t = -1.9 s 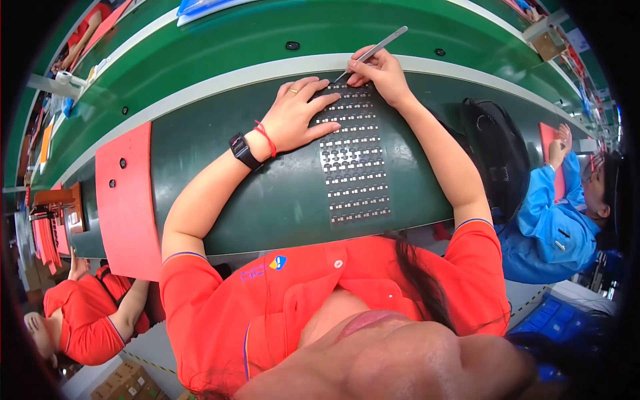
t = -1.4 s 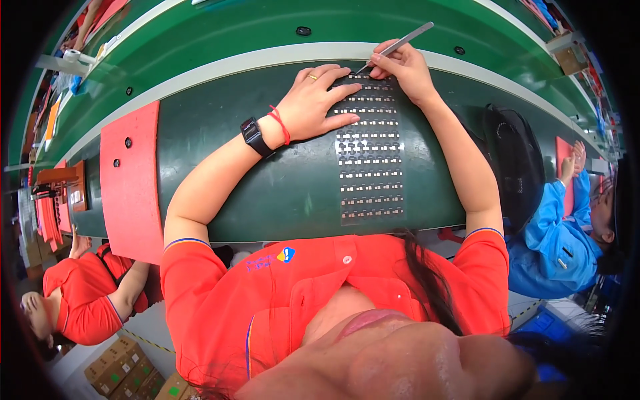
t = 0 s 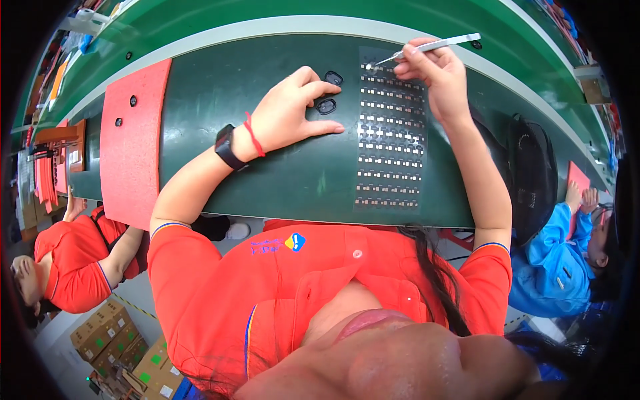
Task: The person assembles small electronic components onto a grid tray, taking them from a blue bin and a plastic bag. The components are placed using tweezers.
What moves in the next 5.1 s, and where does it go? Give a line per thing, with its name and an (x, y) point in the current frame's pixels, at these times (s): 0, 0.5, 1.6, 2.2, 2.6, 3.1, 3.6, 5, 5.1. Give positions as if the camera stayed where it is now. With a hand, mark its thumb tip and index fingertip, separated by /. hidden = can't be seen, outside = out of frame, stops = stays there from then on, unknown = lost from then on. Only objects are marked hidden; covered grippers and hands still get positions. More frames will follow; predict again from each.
metal tweezers: (427, 47) (395, 71) (400, 68) (398, 69) (398, 68) (399, 69) (393, 73) stops
black oval plastic housing: (325, 105) (334, 109) (304, 85) (307, 83) (307, 92) (312, 94) (334, 107) stops
tiny flat electronic component: (371, 67) (337, 103) (343, 96) (342, 97) (342, 97) (343, 97) (335, 106) stops
left hand: (336, 122)/(336, 93) (332, 120)/(336, 96) (301, 92)/(309, 72) (308, 87)/(314, 75) (296, 77)/(308, 71) (308, 110)/(320, 87) (324, 121)/(333, 100) stops
right hand: (410, 48)/(407, 42) (371, 78)/(371, 72) (380, 71)/(378, 66) (378, 73)/(376, 66) (377, 72)/(375, 67) (377, 74)/(376, 67) (366, 85)/(367, 76) (362, 91)/(362, 81) (361, 92)/(362, 82)

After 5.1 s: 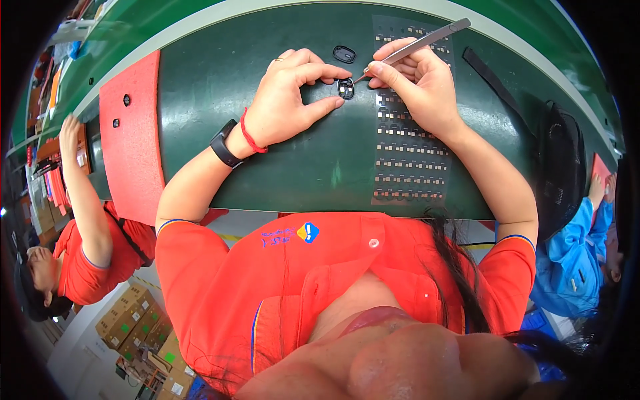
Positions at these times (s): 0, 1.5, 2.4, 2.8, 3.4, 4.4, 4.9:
metal tweezers: (411, 48) (425, 51) (461, 28) (465, 14) stops
black oval plastic housing: (346, 89) (272, 8) outside stops
black oval plastic housing: hidden outside outside (356, 81) (356, 93) stops
tiny flat electronic component: (346, 89) (273, 14) hidden hidden hidden hidden hidden
left hand: (338, 102)/(348, 78) (275, 19)/(266, 4) outside (362, 92)/(352, 66) (409, 77)/(420, 39) unknown
right hand: (377, 67)/(377, 55) (384, 66)/(386, 54) (430, 29)/(430, 20) (436, 15)/(435, 9) (442, 14)/(441, 10) stops

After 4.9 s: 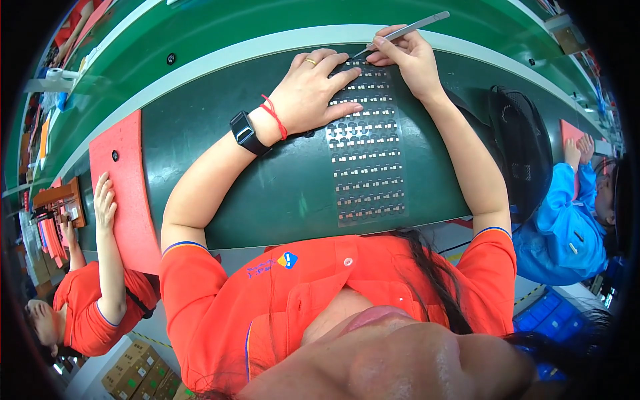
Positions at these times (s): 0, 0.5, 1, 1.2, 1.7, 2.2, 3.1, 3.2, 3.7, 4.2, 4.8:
metal tweezers: (400, 33) (408, 31) (364, 75) (362, 77) (361, 78) (361, 79) (365, 81) (366, 82) (368, 83) (372, 116) (372, 99)
tiny flat electronic component: (350, 61) (359, 52) (312, 123) stops
left hand: (355, 105)/(360, 70) (351, 109)/(351, 64) (306, 140)/(309, 115) stops
right hand: (378, 39)/(376, 35) (394, 35)/(389, 32) (342, 89)/(339, 82) (337, 95)/(335, 86) unknown

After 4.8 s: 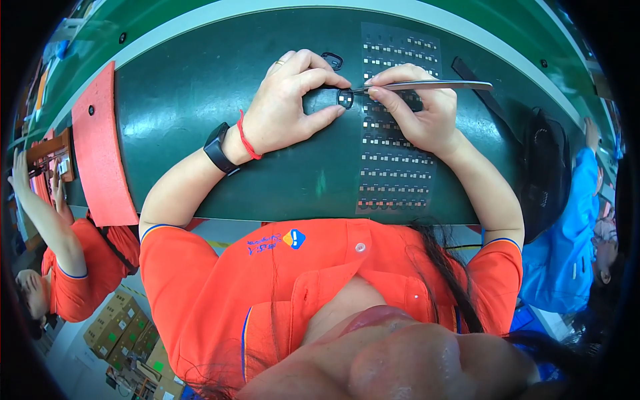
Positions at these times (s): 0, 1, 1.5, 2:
metal tweezers: (423, 85) (465, 29) stops
black oval plastic housing: (345, 98) outside stops
left hand: (334, 107)/(344, 87) (360, 33)/(369, 2) (400, 89)/(413, 54) (399, 90)/(412, 55)
right hand: (378, 93)/(379, 83) (437, 29)/(434, 22) (443, 26)/(440, 21) (445, 26)/(440, 21)

